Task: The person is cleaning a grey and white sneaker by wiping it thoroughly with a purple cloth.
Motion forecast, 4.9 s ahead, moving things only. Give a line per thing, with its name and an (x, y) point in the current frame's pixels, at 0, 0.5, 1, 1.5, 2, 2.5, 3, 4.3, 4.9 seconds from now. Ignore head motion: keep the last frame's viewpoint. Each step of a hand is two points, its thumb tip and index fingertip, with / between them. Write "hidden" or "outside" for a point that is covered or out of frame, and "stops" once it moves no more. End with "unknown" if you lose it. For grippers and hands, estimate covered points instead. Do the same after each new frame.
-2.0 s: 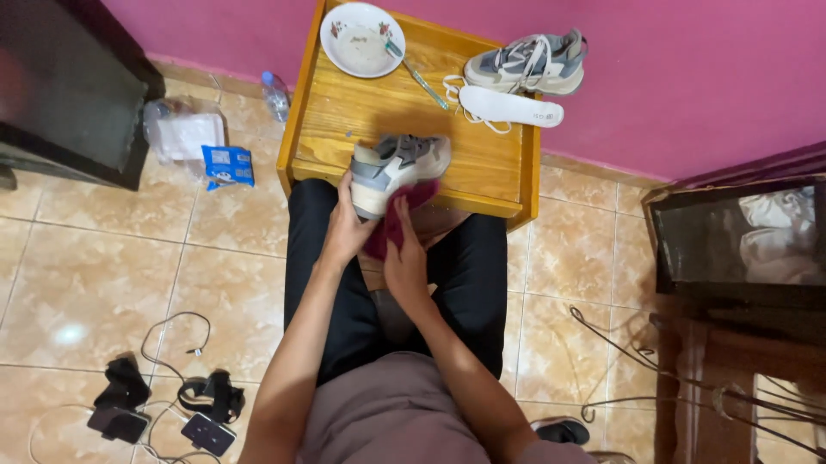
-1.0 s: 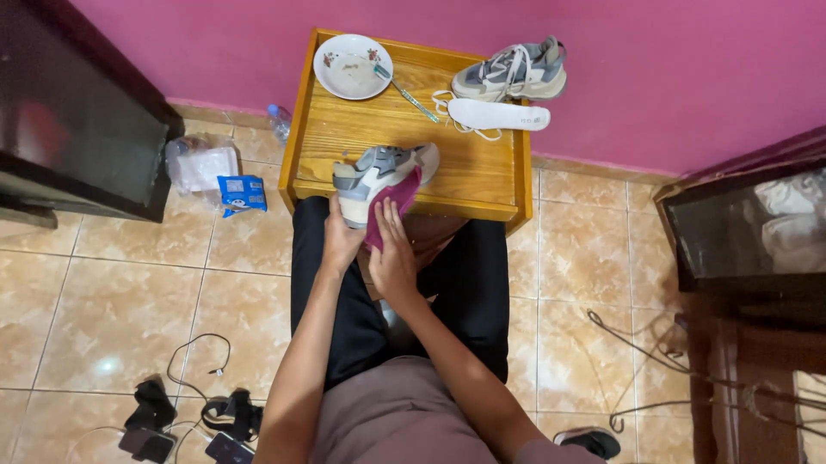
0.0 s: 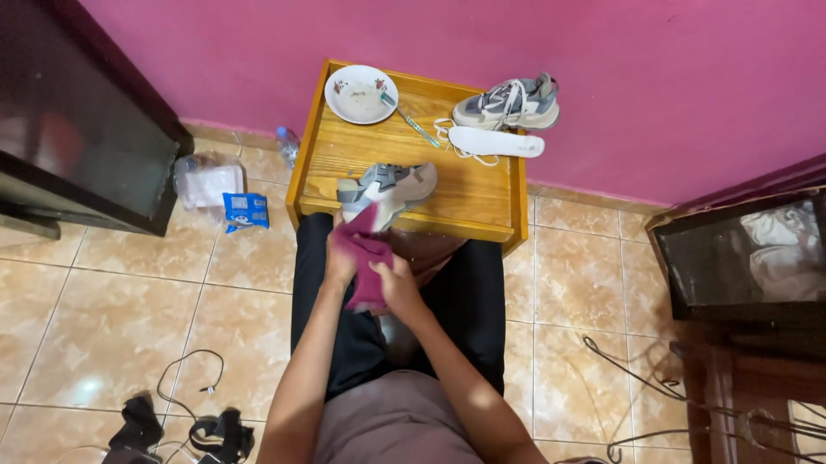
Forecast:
grey and white sneaker: (387, 191) (383, 192) (375, 194) (388, 196) (406, 191) (396, 194) (390, 193) (384, 195) (394, 206)
purple cloth: (364, 255) (461, 173) (425, 169) (394, 221) (374, 211) (393, 238) (490, 180) (466, 211) (434, 201)
left hand: (367, 230)/(346, 201) (385, 227)/(353, 204) (385, 228)/(350, 205) (381, 239)/(361, 216) (368, 232)/(366, 219) (385, 237)/(369, 211) (386, 233)/(355, 199) (378, 232)/(354, 207) (388, 246)/(365, 211)
right hand: (369, 262)/(364, 257) (459, 168)/(458, 159) (414, 203)/(412, 172) (389, 267)/(383, 224) (384, 249)/(369, 224) (410, 276)/(390, 257) (492, 182)/(499, 170) (478, 208)/(477, 198) (414, 221)/(424, 203)

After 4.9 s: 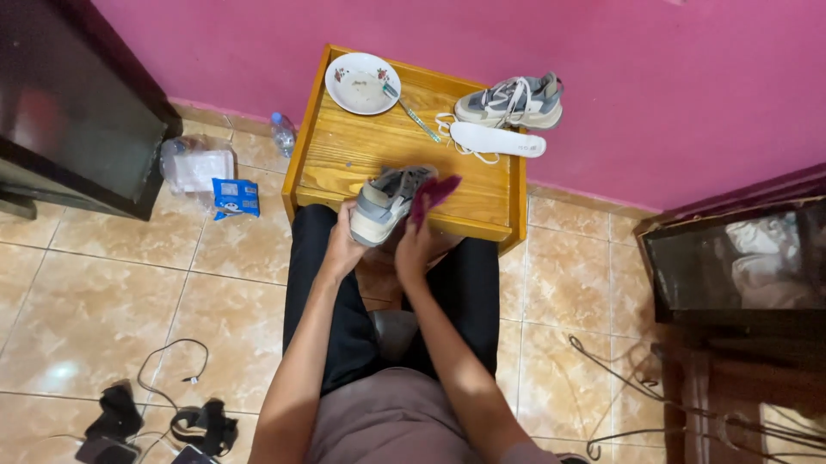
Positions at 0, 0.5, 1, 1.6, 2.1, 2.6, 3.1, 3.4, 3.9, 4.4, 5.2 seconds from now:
grey and white sneaker: (390, 201) (393, 198) (397, 192) (375, 185) (381, 194) (375, 185) (361, 178) (374, 181) (381, 184) (381, 192) (377, 181)
purple cloth: (431, 197) (371, 270) (360, 225) (465, 208) (416, 186) (422, 220) (405, 166) (385, 210) (461, 151) (430, 179) (451, 202)
left hand: (383, 242)/(361, 205) (372, 233)/(366, 197) (373, 224)/(362, 193) (368, 221)/(342, 183) (381, 235)/(360, 184) (373, 227)/(352, 191) (382, 210)/(336, 185) (381, 222)/(345, 185) (383, 220)/(342, 188) (389, 227)/(351, 189) (370, 211)/(339, 191)
right hand: (410, 217)/(420, 199) (381, 289)/(370, 254) (376, 260)/(347, 237) (486, 210)/(483, 203) (401, 204)/(409, 184) (453, 214)/(451, 214) (390, 202)/(389, 177) (375, 234)/(375, 207) (454, 153)/(455, 149) (409, 205)/(418, 181) (477, 191)/(454, 189)

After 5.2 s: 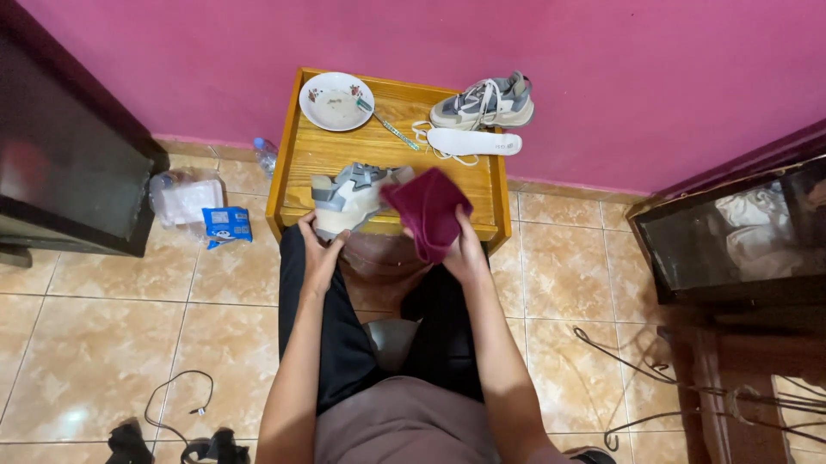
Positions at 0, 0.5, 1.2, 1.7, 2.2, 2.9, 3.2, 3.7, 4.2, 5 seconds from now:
grey and white sneaker: (355, 197) (353, 195) (377, 210) (368, 208) (379, 210) (392, 208) (374, 196) (381, 193) (375, 190) (390, 193)
purple cloth: (427, 210) (409, 169) (384, 258) (418, 234) (411, 227) (393, 269) (390, 266) (446, 266) stops
left hand: (351, 227)/(319, 211) (352, 223)/(320, 206) (359, 241)/(340, 206) (337, 228)/(332, 202) (373, 249)/(350, 206) (377, 253)/(373, 220) (339, 228)/(323, 200) (372, 232)/(336, 195) (343, 197)/(322, 177) (420, 247)/(437, 212)
right hand: (451, 197)/(429, 197) (404, 183)/(413, 158) (388, 246)/(377, 242) (430, 224)/(436, 217) (413, 214)/(419, 207) (392, 268)/(395, 257) (403, 259)/(411, 250) (457, 259)/(459, 259) stops

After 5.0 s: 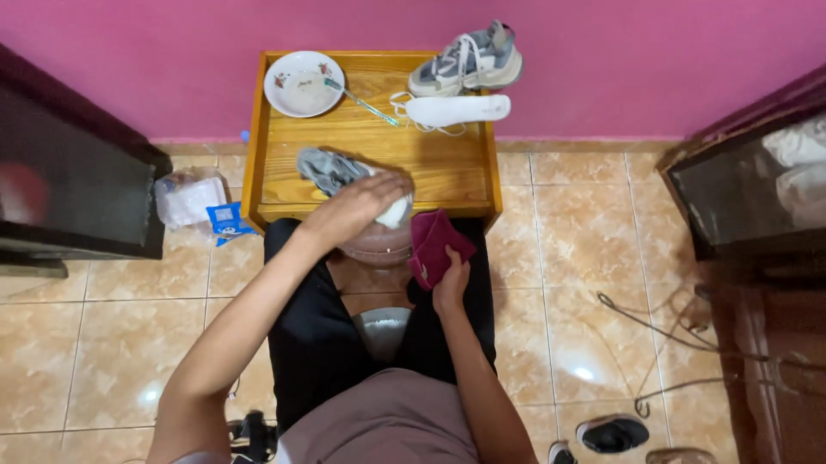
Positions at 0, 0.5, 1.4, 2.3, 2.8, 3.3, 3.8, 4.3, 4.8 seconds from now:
grey and white sneaker: (351, 180) (303, 189) (296, 173) (295, 194) (320, 181) (332, 196) (308, 175) (313, 187) (319, 189)
purple cloth: (438, 247) (378, 171) (389, 190) (361, 201) (407, 139) (394, 164) (334, 244) (393, 151) (369, 185)
left hand: (390, 235)/(405, 195) (296, 223)/(295, 190) (276, 167)/(264, 163) (280, 215)/(263, 211) (314, 226)/(290, 206) (331, 231)/(302, 207) (323, 225)/(301, 203) (320, 227)/(286, 200) (328, 231)/(297, 206)
right hand: (447, 235)/(455, 240) (395, 186)/(392, 172) (411, 192)/(404, 177) (364, 217)/(359, 189) (404, 142)/(401, 143) (391, 188)/(398, 163) (341, 247)/(329, 232) (405, 161)/(414, 150) (368, 213)/(367, 182)

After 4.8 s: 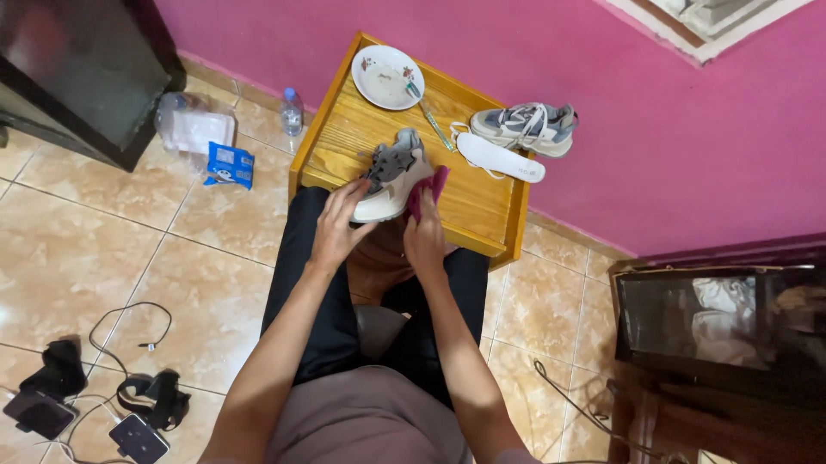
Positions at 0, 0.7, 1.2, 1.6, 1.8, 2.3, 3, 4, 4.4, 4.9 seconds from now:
purple cloth: (427, 192) (451, 215) (423, 193) (384, 233) (441, 224) (409, 196) (467, 200) (401, 225) (457, 194) (433, 166)
left hand: (380, 217)/(371, 184) (378, 216)/(364, 179) (379, 218)/(374, 186) (377, 220)/(375, 186) (375, 217)/(368, 182) (376, 212)/(372, 184) (366, 223)/(365, 183) (379, 229)/(380, 202) (374, 213)/(361, 183) (375, 221)/(369, 192)
right hand: (415, 216)/(426, 189) (475, 210)/(481, 207) (402, 212)/(410, 185) (371, 252)/(367, 227) (474, 215)/(467, 216) (398, 199)/(407, 187) (489, 185)/(484, 190) (402, 245)/(406, 220) (479, 190)/(478, 193) (429, 188)/(429, 180)

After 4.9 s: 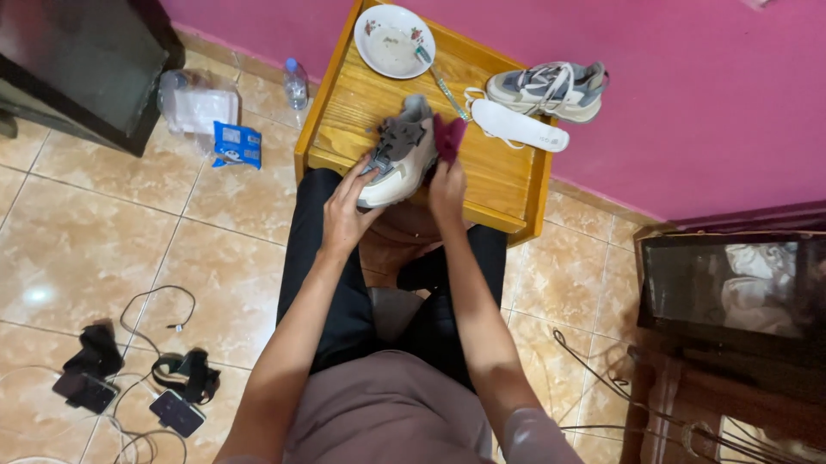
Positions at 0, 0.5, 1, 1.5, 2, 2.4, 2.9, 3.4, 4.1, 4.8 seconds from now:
grey and white sneaker: (398, 155) (410, 147) (394, 164) (405, 168) (408, 175) (409, 163) (407, 166) (402, 168) (413, 161) (408, 161)
purple cloth: (448, 137) (410, 206) (485, 172) (456, 143) (462, 162) (436, 181) (436, 227) (451, 145) (416, 205) (392, 251)
left hand: (388, 200)/(381, 170) (387, 206)/(391, 178) (379, 206)/(368, 175) (378, 207)/(372, 175) (384, 212)/(381, 184) (390, 209)/(388, 183) (383, 214)/(370, 162) (386, 211)/(367, 161) (389, 213)/(377, 164) (381, 210)/(369, 166)
right hand: (444, 161)/(443, 152) (398, 242)/(406, 205) (521, 171)/(523, 175) (461, 166)/(449, 159) (454, 189)/(464, 162) (417, 215)/(426, 182) (464, 221)/(470, 216) (446, 151)/(461, 133) (402, 229)/(417, 199) (405, 244)/(400, 237)

